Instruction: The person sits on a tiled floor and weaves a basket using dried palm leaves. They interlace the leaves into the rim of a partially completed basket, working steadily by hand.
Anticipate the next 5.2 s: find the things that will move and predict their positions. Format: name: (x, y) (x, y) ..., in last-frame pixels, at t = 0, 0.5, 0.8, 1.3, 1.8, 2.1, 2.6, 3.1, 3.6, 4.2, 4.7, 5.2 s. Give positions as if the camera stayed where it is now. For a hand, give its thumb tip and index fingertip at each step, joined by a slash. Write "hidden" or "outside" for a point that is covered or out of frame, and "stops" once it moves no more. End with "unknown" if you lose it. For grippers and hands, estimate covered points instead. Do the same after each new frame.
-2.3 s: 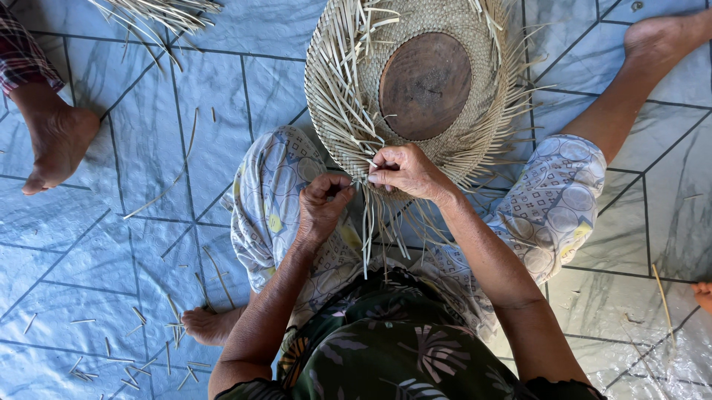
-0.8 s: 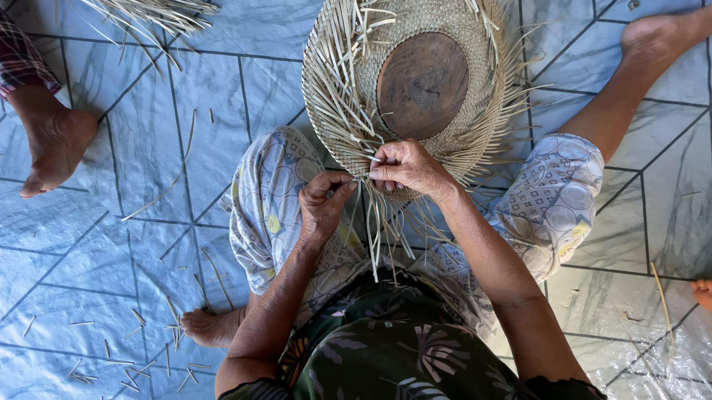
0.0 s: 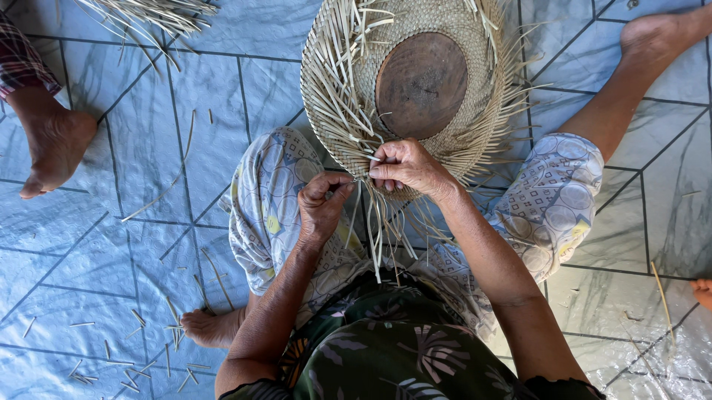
left hand: (354, 183)/(350, 179) (359, 185)/(350, 178) (359, 184)/(351, 178) (356, 182)/(350, 179) (356, 179)/(348, 176) (353, 180)/(339, 176) (353, 183)/(356, 184) (365, 170)/(351, 190) (345, 168)/(334, 187) (346, 174)/(332, 192) (351, 176)/(334, 188) (339, 169)/(338, 191)
right hand: (369, 174)/(371, 170) (368, 174)/(370, 170) (367, 175)/(369, 171) (365, 177)/(368, 172) (368, 177)/(370, 171) (367, 179)/(370, 174) (366, 179)/(371, 173) (370, 178)/(374, 172) (386, 186)/(384, 181) (370, 182)/(370, 179) (363, 182)/(365, 179) (364, 183)/(361, 181)

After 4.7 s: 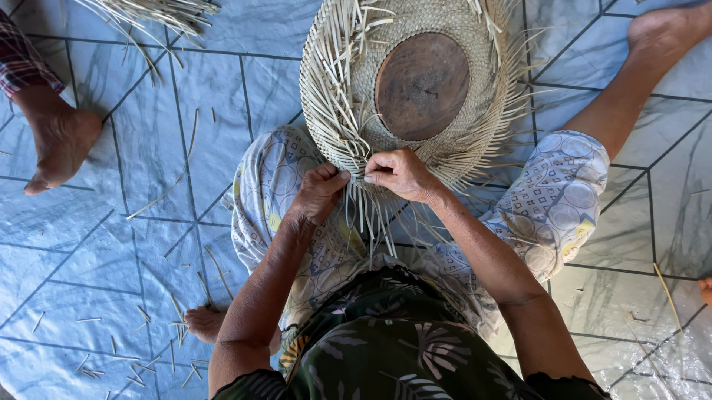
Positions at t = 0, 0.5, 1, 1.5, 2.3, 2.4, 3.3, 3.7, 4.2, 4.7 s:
left hand: (353, 174)/(336, 186) (341, 168)/(340, 190) (352, 179)/(349, 183) (337, 174)/(329, 162) (352, 189)/(346, 187) (354, 188)/(346, 185) (358, 178)/(359, 179) (351, 157)/(350, 156) (365, 172)/(354, 192) (348, 173)/(331, 191)
right hand: (365, 180)/(367, 178) (366, 181)/(363, 179) (363, 183)/(365, 178) (359, 181)/(364, 174) (362, 179)/(366, 173) (363, 179)/(365, 173) (369, 182)/(370, 174) (372, 181)/(374, 176) (393, 176)/(389, 174) (379, 185)/(376, 181)

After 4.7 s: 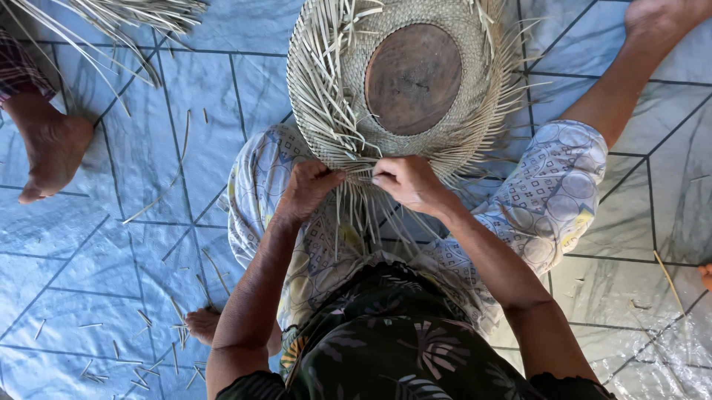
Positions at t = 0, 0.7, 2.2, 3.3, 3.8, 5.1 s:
left hand: (344, 170)/(327, 189) (360, 168)/(340, 189) (343, 179)/(340, 177) (340, 187)/(342, 183) (350, 179)/(338, 171) (354, 173)/(345, 182)
right hand: (376, 181)/(372, 177) (365, 181)/(362, 177) (357, 182)/(358, 175) (360, 177)/(362, 172) (360, 177)/(363, 171) (399, 166)/(400, 159)

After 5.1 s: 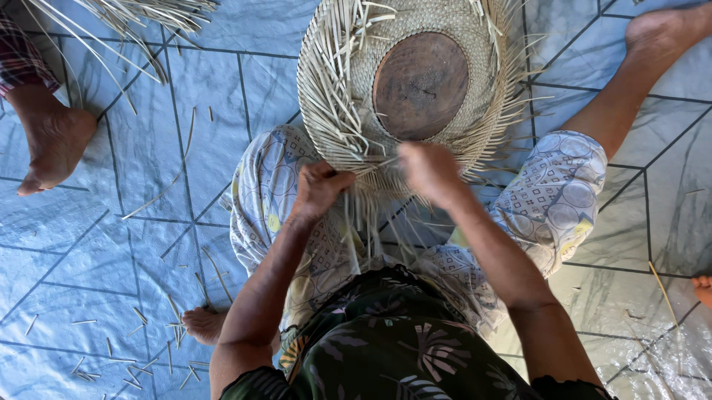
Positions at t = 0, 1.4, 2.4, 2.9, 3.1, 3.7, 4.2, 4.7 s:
left hand: (358, 176)/(349, 185) (357, 172)/(341, 185) (343, 170)/(335, 195) (350, 180)/(350, 184) (352, 187)/(350, 192) (347, 185)/(354, 185) (354, 200)/(354, 203) (349, 197)/(350, 199)
right hand: (402, 172)/(403, 164) (364, 182)/(367, 181) (361, 184)/(362, 179) (366, 188)/(364, 184) (366, 185)/(367, 180) stops

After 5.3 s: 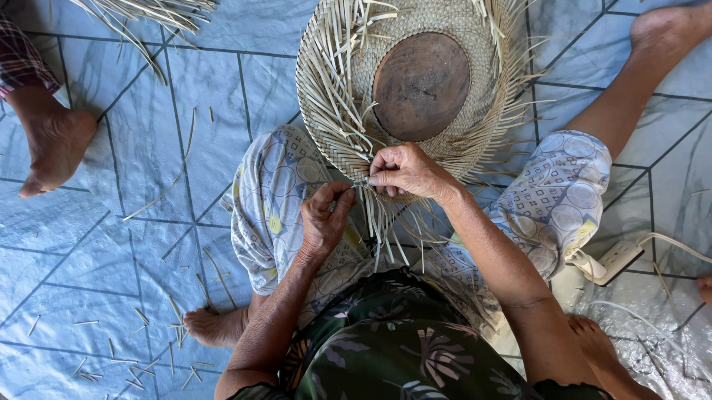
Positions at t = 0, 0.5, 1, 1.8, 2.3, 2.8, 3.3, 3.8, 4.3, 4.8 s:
left hand: (351, 190)/(352, 192) (352, 193)/(352, 195) (352, 191)/(353, 195) (359, 185)/(342, 164) (362, 187)/(335, 180) (371, 179)/(361, 194) (345, 178)/(333, 194) (348, 179)/(332, 194) (350, 177)/(333, 194) (362, 176)/(344, 188)
right hand: (368, 182)/(372, 177) (367, 183)/(371, 177) (367, 183)/(372, 177) (368, 186)/(371, 180) (373, 183)/(376, 179) (376, 183)/(376, 178) (410, 174)/(407, 166) (376, 182)/(374, 181) (371, 186)/(372, 184) (367, 185)/(369, 183)

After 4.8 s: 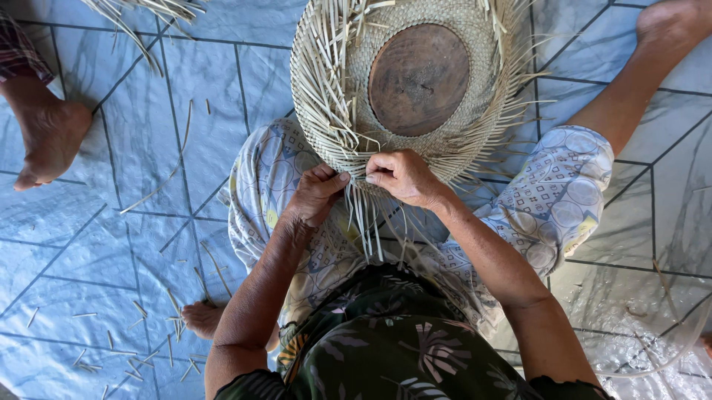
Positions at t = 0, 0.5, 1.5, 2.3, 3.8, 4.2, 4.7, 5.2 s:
left hand: (362, 170)/(343, 182) (355, 178)/(344, 187) (344, 162)/(334, 195) (350, 180)/(353, 182) (354, 182)/(345, 181) (352, 179)/(343, 176) stops

